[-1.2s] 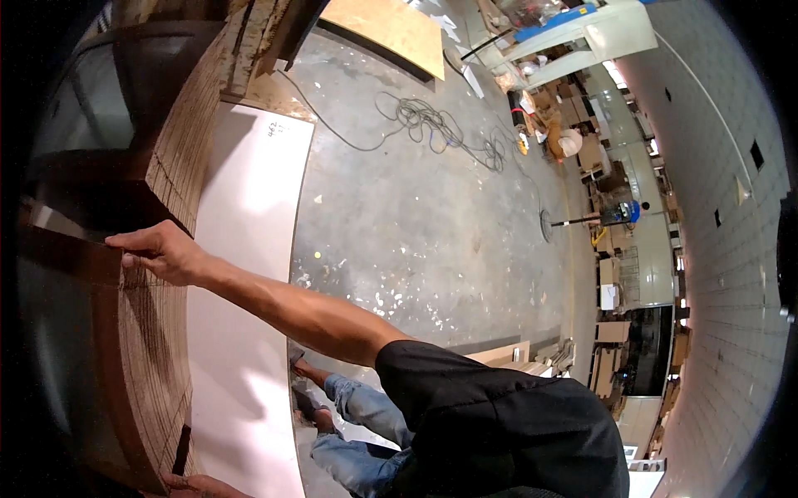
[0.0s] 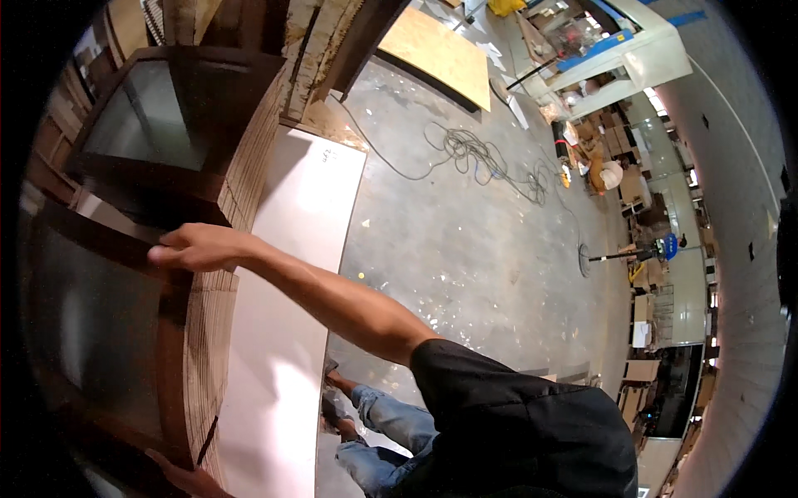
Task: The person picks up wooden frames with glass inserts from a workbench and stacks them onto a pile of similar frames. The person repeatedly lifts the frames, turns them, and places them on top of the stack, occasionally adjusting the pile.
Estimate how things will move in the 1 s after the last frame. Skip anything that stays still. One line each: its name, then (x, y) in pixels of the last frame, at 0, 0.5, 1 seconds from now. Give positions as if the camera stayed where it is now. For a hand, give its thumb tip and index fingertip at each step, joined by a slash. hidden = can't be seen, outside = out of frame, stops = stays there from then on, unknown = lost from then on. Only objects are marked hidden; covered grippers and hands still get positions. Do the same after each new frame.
dark wooden frame with glass insert: (102, 326) (128, 327) (123, 321)
left hand: (172, 451)/(150, 447) (97, 393)/(101, 398) (96, 383)/(106, 401)
right hand: (161, 264)/(170, 257) (89, 242)/(103, 226) (95, 231)/(119, 219)

